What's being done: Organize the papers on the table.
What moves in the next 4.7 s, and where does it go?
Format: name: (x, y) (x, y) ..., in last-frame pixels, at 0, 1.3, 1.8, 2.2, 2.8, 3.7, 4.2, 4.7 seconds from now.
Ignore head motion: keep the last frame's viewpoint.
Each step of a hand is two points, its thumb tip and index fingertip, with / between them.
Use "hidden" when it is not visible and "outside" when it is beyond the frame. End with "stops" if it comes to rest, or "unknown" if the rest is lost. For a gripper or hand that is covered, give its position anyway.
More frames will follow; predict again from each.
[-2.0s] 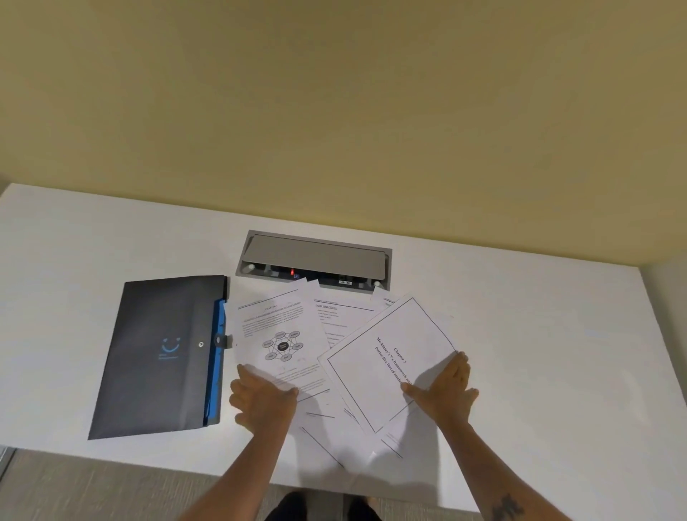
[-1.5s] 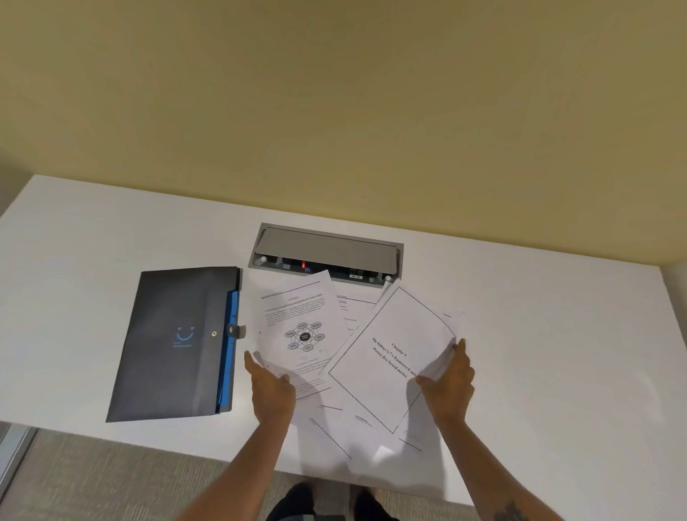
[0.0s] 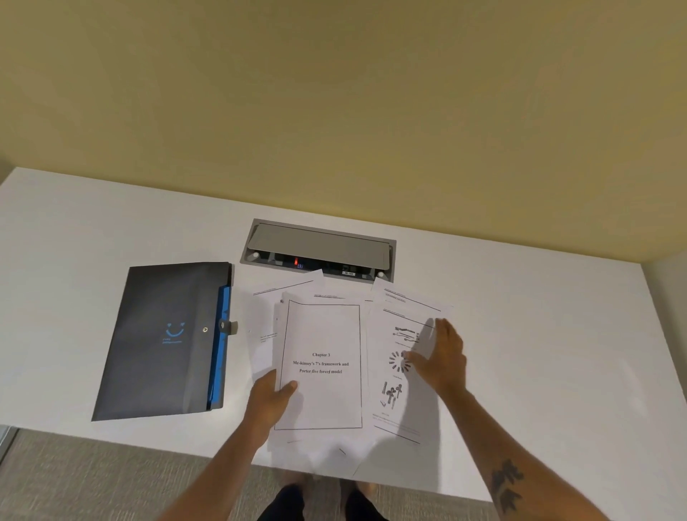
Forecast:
paper stack with chapter title page: (320, 367) (311, 397) (309, 387) (308, 374) (280, 365) (306, 409) (261, 418) (270, 403)
sheets with starburst illustration: (403, 363) (410, 365) (489, 369) (557, 353) (456, 370) hidden hidden hidden
printed text sheet: (341, 292) (341, 292) (341, 292) (341, 292) (341, 292) (341, 292) (367, 358) (361, 362)
left hand: (295, 383)/(289, 372) (283, 419)/(275, 414) (279, 412)/(274, 405) (278, 403)/(275, 393) (259, 395)/(260, 379) (271, 428)/(259, 405) (228, 453)/(220, 437) (238, 437)/(230, 420)
right hand: (405, 355)/(438, 323) (436, 371)/(445, 376) (529, 357)/(542, 379) (625, 351)/(629, 358) (501, 357)/(499, 346) (373, 366)/(355, 382) (377, 365)/(417, 306) (392, 367)/(406, 333)

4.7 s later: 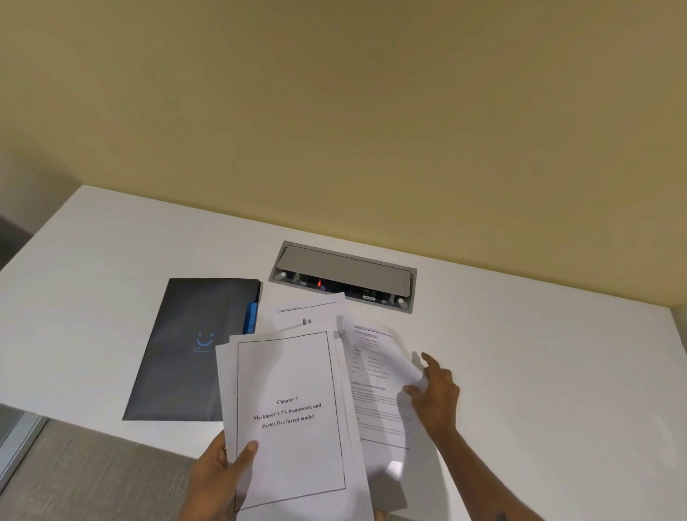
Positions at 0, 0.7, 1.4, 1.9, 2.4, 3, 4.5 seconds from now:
paper stack with chapter title page: (290, 417) (304, 425) (274, 429) (272, 426) (295, 442) (276, 436) (277, 426)
printed text sheet: (378, 385) (373, 428) hidden hidden hidden hidden hidden
sheet with printed table: hidden (403, 382) (379, 396) (373, 409) (366, 437) hidden hidden
sheet with capsule picture: (308, 317) (308, 317) (308, 317) (308, 317) (308, 317) (308, 317) (346, 396)
left hand: (257, 446)/(252, 429) (268, 451)/(264, 432) (245, 473)/(236, 452) (244, 473)/(235, 447) (254, 483)/(254, 451) (250, 493)/(251, 456) (239, 484)/(236, 436)
right hand: (409, 392)/(423, 360) (375, 418)/(362, 409) (382, 420)/(435, 380) (397, 414)/(400, 413) (357, 414)/(346, 401) (308, 416)/(299, 405) (358, 408)/(343, 394)

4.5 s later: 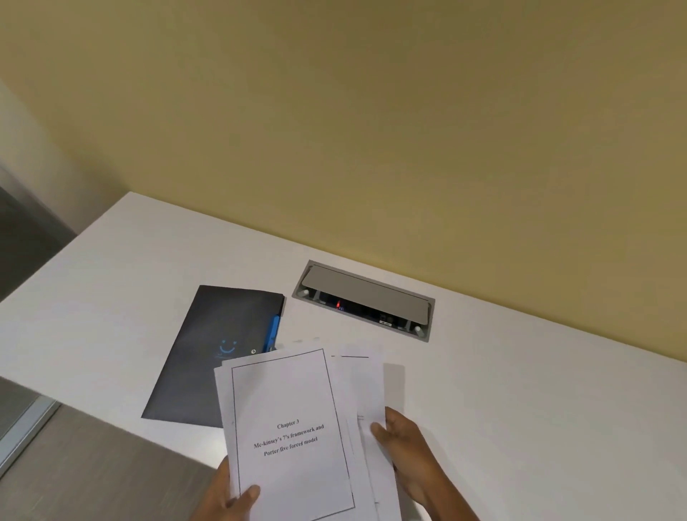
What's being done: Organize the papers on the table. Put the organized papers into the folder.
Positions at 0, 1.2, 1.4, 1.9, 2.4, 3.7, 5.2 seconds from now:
black and blue smiley folder: (218, 350) (218, 350) (218, 350) (218, 350) (218, 350) (214, 348) (325, 391)
paper stack with chapter title page: (294, 438) (377, 385) (376, 402) (376, 402) (374, 401) (408, 434) (354, 395)
left hand: (254, 493)/(254, 445) (335, 408)/(326, 379) (336, 407)/(324, 375) (338, 405)/(328, 376) (331, 408)/(329, 384) (249, 378)/(235, 350) (324, 405)/(321, 380)
right hand: (374, 430)/(361, 414) (407, 410)/(424, 385) (399, 418)/(416, 399) (394, 421)/(406, 403) (399, 414)/(401, 405) (430, 450)/(438, 438) (369, 380)/(377, 371)

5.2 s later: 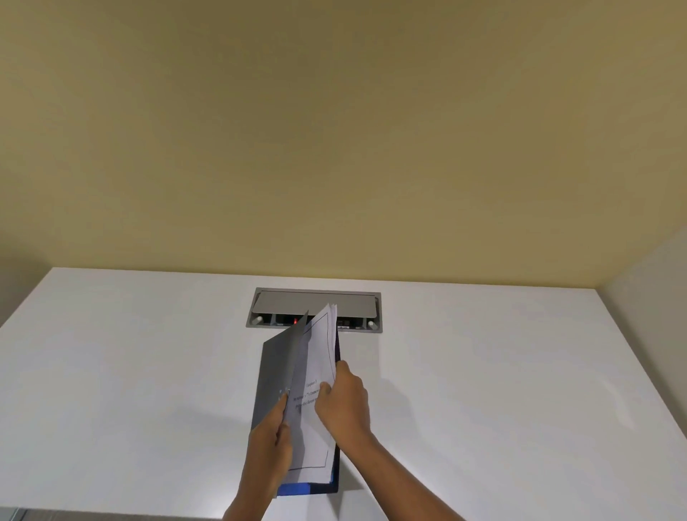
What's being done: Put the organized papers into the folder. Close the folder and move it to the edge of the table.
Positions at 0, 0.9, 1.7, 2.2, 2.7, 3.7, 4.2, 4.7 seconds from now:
black and blue smiley folder: (281, 400) (295, 413) (296, 410) (296, 408) (296, 409) (226, 410) (178, 350) (194, 318)
paper stack with chapter title page: (315, 397) (331, 377) hidden hidden hidden hidden hidden hidden
left hand: (287, 415)/(282, 393) (323, 425)/(318, 408) (311, 447)/(297, 407) (310, 447)/(296, 406) (309, 448)/(294, 407) (176, 446)/(177, 448) (130, 372)/(138, 379) (153, 326)/(158, 336)
right hand: (325, 379)/(331, 369) (328, 406)/(329, 398) (345, 408)/(345, 406) (338, 409)/(338, 401) (334, 405)/(337, 396) (275, 420)/(275, 415) (211, 368)/(222, 360) (217, 342)/(231, 331)

